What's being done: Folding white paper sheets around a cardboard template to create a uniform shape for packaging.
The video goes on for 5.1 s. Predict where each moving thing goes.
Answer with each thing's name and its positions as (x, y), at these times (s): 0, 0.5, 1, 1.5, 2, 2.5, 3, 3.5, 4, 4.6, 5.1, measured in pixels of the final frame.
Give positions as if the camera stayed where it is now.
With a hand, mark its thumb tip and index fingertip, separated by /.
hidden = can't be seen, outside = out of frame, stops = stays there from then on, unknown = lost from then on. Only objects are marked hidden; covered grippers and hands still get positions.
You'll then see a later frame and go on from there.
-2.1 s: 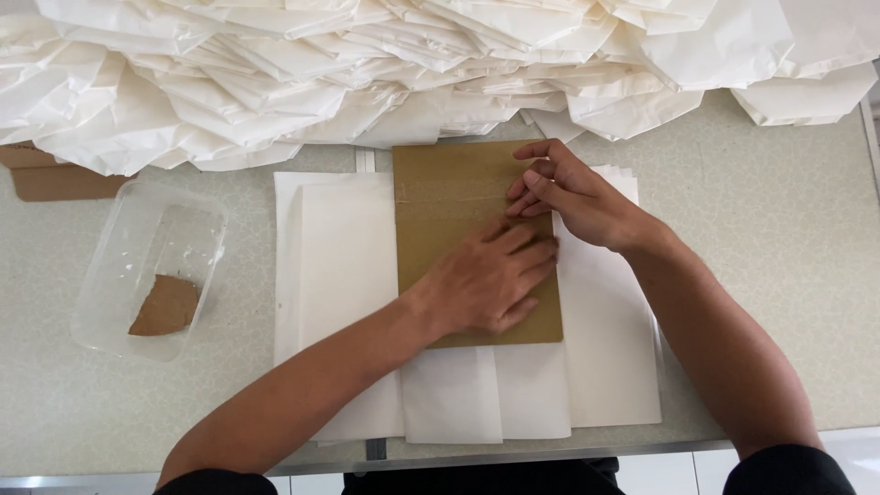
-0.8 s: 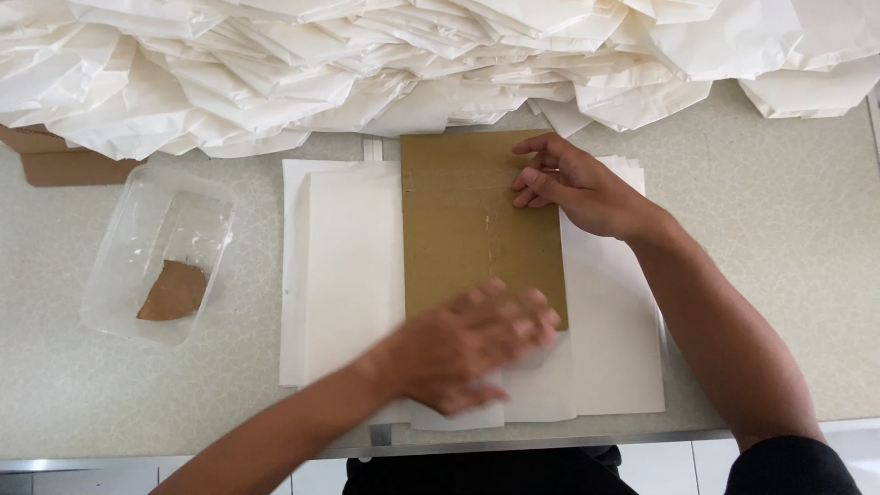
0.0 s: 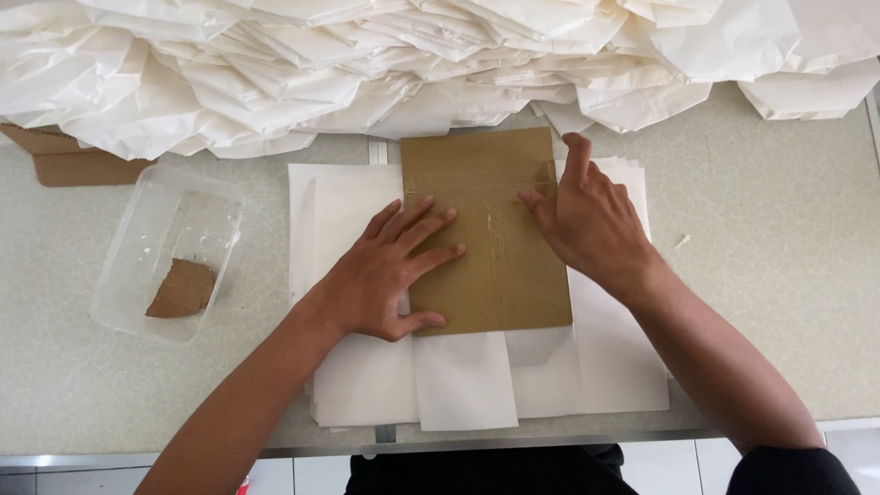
brown cardboard template: (487, 231) (493, 226) (501, 289) (462, 274) (466, 276) (478, 276) (482, 285) (487, 301) stops
folded white paper bag: (495, 375) (501, 377) (640, 284) (474, 125) (441, 119) (456, 128) (460, 141) (465, 163) (473, 169) (446, 167) (450, 182)
left hand: (440, 328)/(460, 253) (443, 325)/(455, 239) (335, 166)/(412, 190) (414, 212)/(419, 211) (404, 226)/(376, 173) (432, 202)/(400, 141) (431, 195)/(408, 159) (436, 197)/(415, 177) (455, 208)/(429, 178) (455, 204)/(423, 146) (460, 211)/(424, 185)
right hand: (529, 189)/(564, 149) (561, 170)/(565, 149) (463, 214)/(432, 217) (386, 336)/(364, 333) (508, 153)/(522, 112) (504, 157)/(517, 124) (502, 163)/(516, 136) (496, 179)/(506, 149) (498, 200)/(503, 117) (438, 184)/(466, 168) (441, 193)/(441, 165)

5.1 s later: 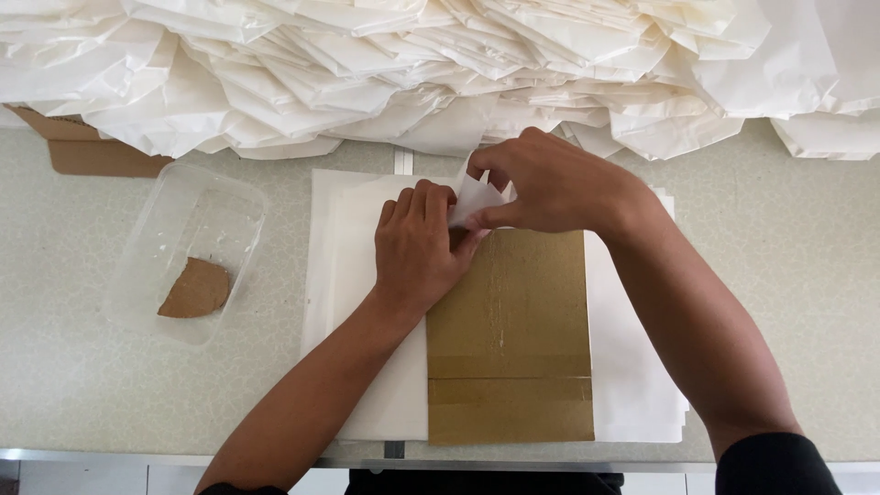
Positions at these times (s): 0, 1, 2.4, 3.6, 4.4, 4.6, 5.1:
folded white paper bag: (478, 203) (487, 212) (506, 215) (514, 225) (519, 231) (517, 229) (508, 233)
left hand: (484, 231)/(450, 203) (472, 226)/(468, 195) (474, 243)/(484, 245) (472, 235)/(497, 188) (509, 184)/(508, 170) (494, 190)/(498, 170) (480, 209)/(470, 183)
right hand: (473, 217)/(472, 187) (477, 201)/(471, 173) (536, 237)/(512, 238) (508, 319)/(501, 301) (513, 330)/(514, 305) (518, 301)/(516, 280) (526, 223)/(539, 159)

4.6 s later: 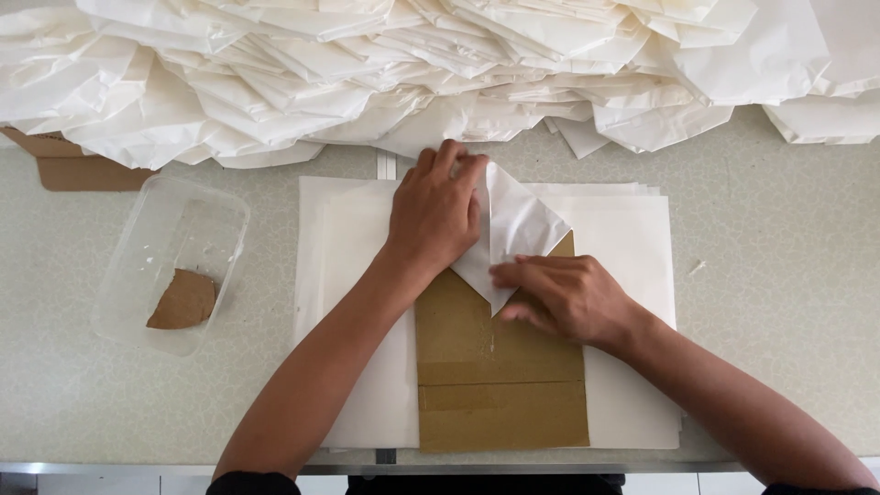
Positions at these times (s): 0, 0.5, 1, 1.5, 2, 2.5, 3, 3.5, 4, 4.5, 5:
folded white paper bag: (498, 231) (491, 235) (495, 239) (496, 243) (494, 245) (494, 253) (491, 258) (495, 265) (492, 244) stops
left hand: (474, 192)/(478, 171) (462, 211)/(452, 185) (467, 213)/(461, 189) (468, 218)/(490, 172) (476, 210)/(483, 152) (473, 232)/(459, 219) (475, 230)/(453, 205) (461, 298)/(465, 273) (480, 265)/(474, 264) (475, 258)/(481, 248) (484, 276)/(486, 240)
right hand: (499, 304)/(498, 282) (507, 225)/(518, 159) (508, 226)/(517, 201) (505, 202)/(495, 186) (508, 205)/(507, 185) (501, 207)/(487, 198) (498, 220)/(494, 231) (525, 303)/(502, 267) (502, 254)/(505, 249) (500, 242)/(497, 233) (497, 247)/(499, 240)

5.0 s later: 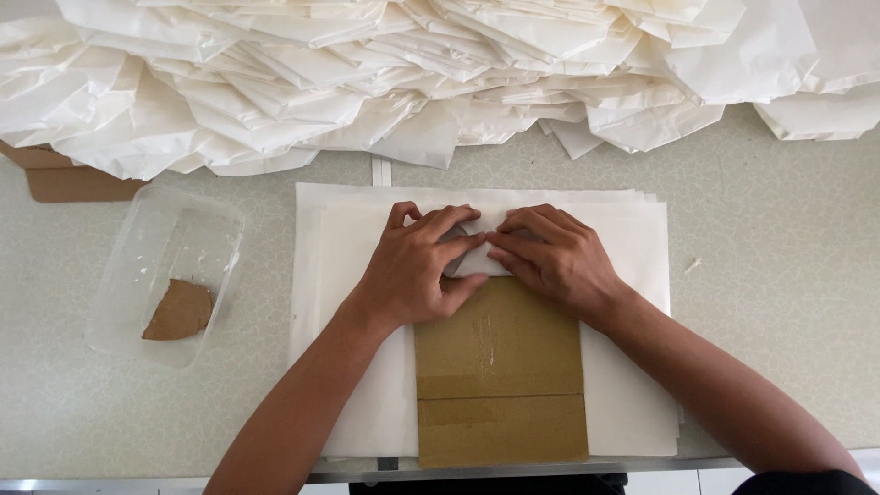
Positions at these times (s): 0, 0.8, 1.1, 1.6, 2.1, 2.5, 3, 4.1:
brown cardboard template: (499, 360) (502, 355) (506, 351) (491, 325) (489, 323) (488, 318) (476, 312) (540, 202)
folded white paper bag: (484, 250) (486, 226) (490, 225) (483, 198) (485, 200) (484, 198) (481, 188) (300, 95)
left hand: (483, 279)/(484, 243) (481, 216)/(476, 201) (473, 216)/(473, 215) (464, 173)/(463, 202) (474, 191)/(479, 207) (477, 179)/(483, 200) (468, 167)/(458, 197) (126, 24)/(123, 41)
right hand: (494, 250)/(497, 243) (500, 214)/(504, 213) (497, 221)/(499, 212) (492, 168)/(499, 197) (500, 174)/(506, 195) (490, 172)/(503, 189) (498, 153)/(507, 175) (622, 243)/(595, 203)

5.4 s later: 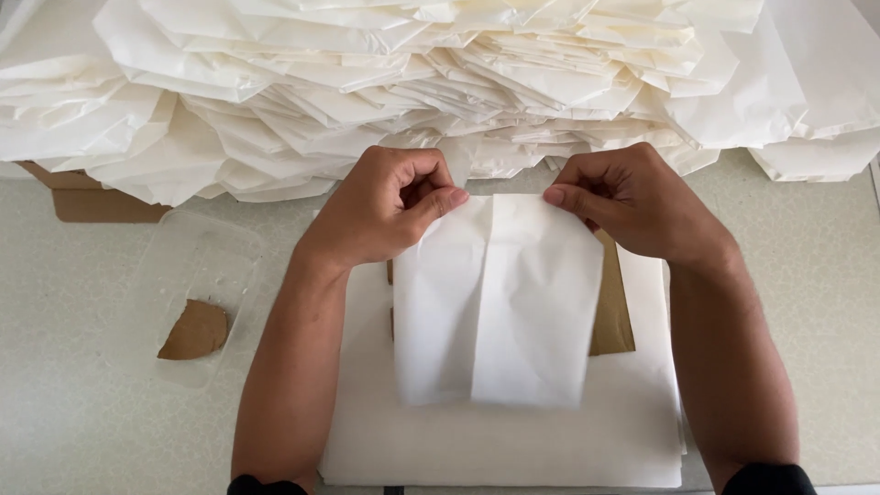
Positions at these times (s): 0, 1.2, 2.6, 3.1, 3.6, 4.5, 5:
brown cardboard template: (613, 309) (613, 309) (613, 309) (613, 309) (613, 309) (513, 279) (514, 284)
flat white paper sheet: (498, 433) (498, 433) (498, 433) (498, 433) (498, 433) (498, 433) (478, 375)
right hand: (552, 191)/(559, 209) (540, 172)/(543, 203) unknown

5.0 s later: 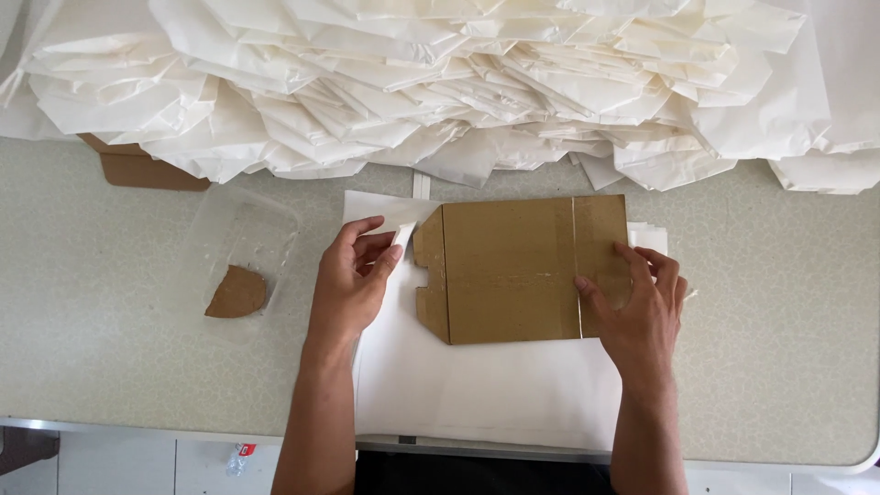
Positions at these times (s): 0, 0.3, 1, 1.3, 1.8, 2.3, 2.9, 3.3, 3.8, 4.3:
brown cardboard template: (525, 271) (526, 270) (524, 271) (523, 270) (532, 271) (547, 273) (515, 257) (540, 267) (545, 266) (528, 275)
flat white paper sheet: (495, 364) (494, 366) (501, 372) (504, 376) (515, 393) (515, 393) (515, 393) (515, 393) (432, 341) (425, 343)
left hand: (398, 251)/(379, 220) (419, 272)/(414, 252) (413, 273)/(406, 254) (414, 280)/(404, 254) (485, 282)/(469, 206) (493, 273)/(454, 219) (422, 283)/(412, 247) (425, 275)/(407, 227) (432, 256)/(425, 226) (432, 241)/(428, 226)
right hand: (577, 279)/(617, 251) (578, 277)/(618, 250) (575, 278)/(617, 251) (575, 279)/(618, 250) (573, 279)/(630, 242) (640, 252)/(659, 218) (582, 313)/(562, 318) (648, 212)/(670, 201) (657, 215)/(693, 211) (652, 203)/(679, 199)

